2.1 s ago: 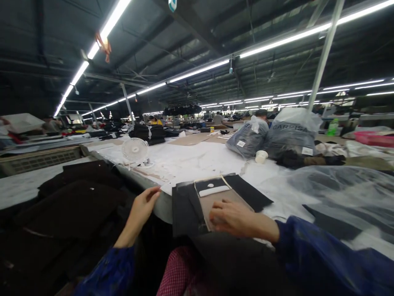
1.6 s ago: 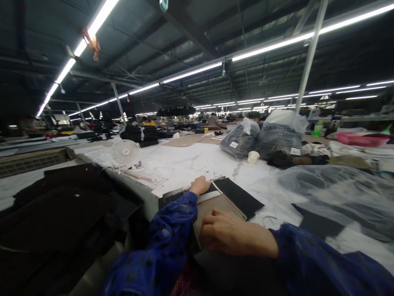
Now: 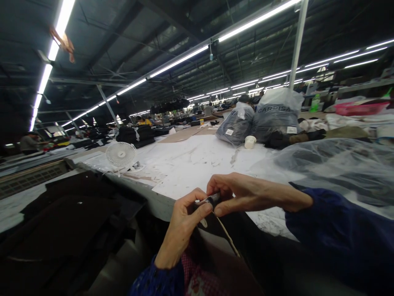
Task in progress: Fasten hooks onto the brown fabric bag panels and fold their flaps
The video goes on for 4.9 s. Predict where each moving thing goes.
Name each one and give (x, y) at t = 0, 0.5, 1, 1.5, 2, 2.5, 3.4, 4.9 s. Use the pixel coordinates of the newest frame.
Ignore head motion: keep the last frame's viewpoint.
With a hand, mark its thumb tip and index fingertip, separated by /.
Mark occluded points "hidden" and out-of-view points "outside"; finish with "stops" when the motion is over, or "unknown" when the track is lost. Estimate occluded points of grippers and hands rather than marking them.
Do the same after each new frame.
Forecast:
left hand: (213, 203)/(209, 208) (209, 205)/(207, 210) (209, 206)/(207, 211) (204, 201)/(203, 210) (208, 203)/(205, 212) (204, 212)/(207, 213) (196, 204)/(196, 209) (204, 202)/(204, 214)
right hand: (216, 215)/(211, 201) (216, 208)/(206, 199) (214, 209)/(205, 198) (211, 206)/(210, 206) (213, 204)/(212, 210) (214, 204)/(211, 207) (208, 179)/(207, 179) (204, 209)/(208, 204)

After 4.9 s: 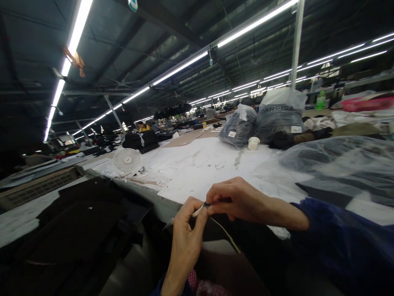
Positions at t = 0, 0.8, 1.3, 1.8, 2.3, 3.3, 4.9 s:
black bag panel with brown pocket: (223, 253) (219, 252) (223, 265) (247, 246) (237, 243) (253, 244) (240, 254)
left hand: (207, 205)/(208, 217) (205, 204)/(207, 216) (195, 227)/(197, 197) (191, 216)/(193, 210) (195, 213)/(194, 219) (204, 219)/(201, 227) (187, 218)/(190, 222)
right hand: (208, 212)/(211, 207) (213, 190)/(219, 188) (209, 226)/(219, 228) (217, 172)/(231, 181) (212, 183)/(215, 186) (208, 219)/(198, 212) (324, 199)/(305, 200)

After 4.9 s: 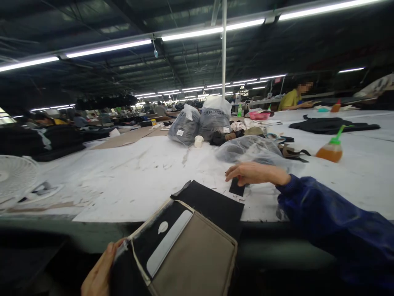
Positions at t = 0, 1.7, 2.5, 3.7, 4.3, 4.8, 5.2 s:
black bag panel with brown pocket: (185, 251) (181, 216) (168, 216) (166, 214) (174, 209) (177, 207) (180, 204)
black fabric side piece: (239, 184) (207, 188) (169, 248) (163, 259) (174, 252) (176, 254) (184, 252)
left hand: (118, 240)/(128, 241) (124, 240)/(135, 231) (125, 262)/(135, 247) (119, 261)/(136, 253) (138, 253)/(144, 252) (130, 254)/(139, 253) (144, 242)/(149, 251)
right hand: (239, 182)/(229, 185) (181, 185)/(185, 174) (145, 234)/(150, 236) (140, 258)/(139, 267) (145, 254)/(139, 259) (150, 252)/(143, 257) (154, 255)/(148, 260)

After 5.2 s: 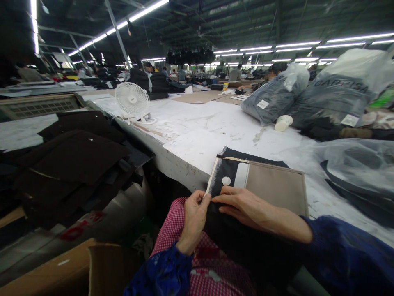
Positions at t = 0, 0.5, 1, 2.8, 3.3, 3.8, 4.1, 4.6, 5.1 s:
black bag panel with brown pocket: (259, 183) (260, 184) (258, 188) (248, 200) (247, 203) (248, 206) (256, 222) (242, 220) (242, 220)
black fabric side piece: (252, 229) (249, 231) (247, 236) (229, 225) (220, 222) (226, 239) (224, 253) (208, 246) (210, 250)
black fabric side piece: hidden hidden hidden hidden (348, 189) (314, 160) (261, 189) (256, 189) (254, 191)
left hand: (212, 192)/(211, 200) (211, 195)/(212, 203) (210, 194)/(210, 205) (201, 187)/(202, 180) (195, 177)/(203, 184) (209, 182)/(198, 188) (210, 196)/(200, 199) (177, 170)/(179, 180) (217, 167)/(218, 169)
right hand: (219, 208)/(212, 207) (220, 211)/(211, 209) (217, 218)/(213, 211) unknown

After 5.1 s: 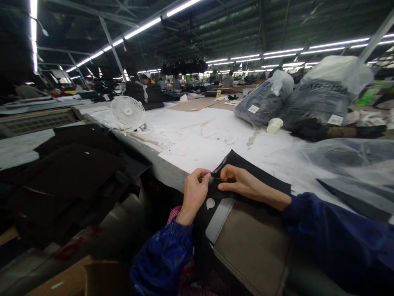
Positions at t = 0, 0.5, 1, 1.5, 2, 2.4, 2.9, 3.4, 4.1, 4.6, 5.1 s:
black bag panel with brown pocket: (237, 226) (236, 228) (238, 230) (237, 231) (234, 233) (242, 242) (230, 234) (221, 142) (221, 162) (229, 164) (237, 165)
black fabric side piece: (206, 259) (209, 263) (209, 264) (211, 263) hidden hidden hidden (236, 180) (247, 171) (261, 170) (268, 173)
black fabric side piece: (246, 196) (245, 204) (247, 205) (247, 207) (253, 210) (263, 224) (247, 225) (203, 121) (207, 157) (222, 161) (222, 161)
left hand: (211, 174)/(212, 175) (205, 181)/(206, 180) (208, 182)/(209, 180) (206, 181)/(213, 182) (210, 185)/(213, 186) (219, 196)/(222, 201) (207, 180)/(204, 189) (176, 144)/(183, 141) (193, 175)/(183, 171) (266, 196)/(269, 195) (271, 198)/(273, 199)
right hand: (217, 188)/(223, 183) (215, 186)/(214, 185) (215, 186)/(210, 185) (214, 185)/(210, 186) (222, 175)/(216, 170) (220, 189)/(223, 191) (254, 159)/(241, 152) (238, 167)/(229, 164) (249, 179)/(241, 166) (284, 198)/(278, 195) (312, 203)/(301, 199)

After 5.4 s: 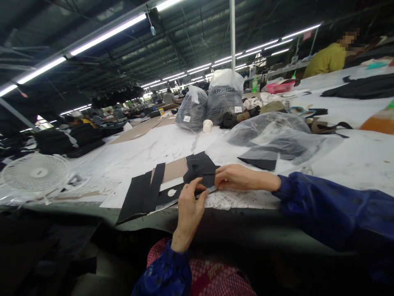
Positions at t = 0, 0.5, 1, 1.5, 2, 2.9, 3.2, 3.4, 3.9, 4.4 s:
left hand: (206, 190)/(208, 182) (208, 185)/(209, 190) (210, 183)/(208, 187) (211, 183)/(210, 187) (197, 179)/(198, 174) (203, 187)/(205, 190) (201, 186)/(203, 187) (192, 188)/(193, 180) (196, 187)/(197, 191) (190, 187)/(194, 185)
right hand: (219, 187)/(217, 191) (221, 180)/(221, 180) (220, 182)/(224, 183) (224, 179)/(221, 172) (223, 180)/(221, 181) (211, 187)/(219, 180) (210, 187)/(206, 187) (210, 188)/(208, 187) (204, 189)/(208, 187) (203, 189)/(199, 190)

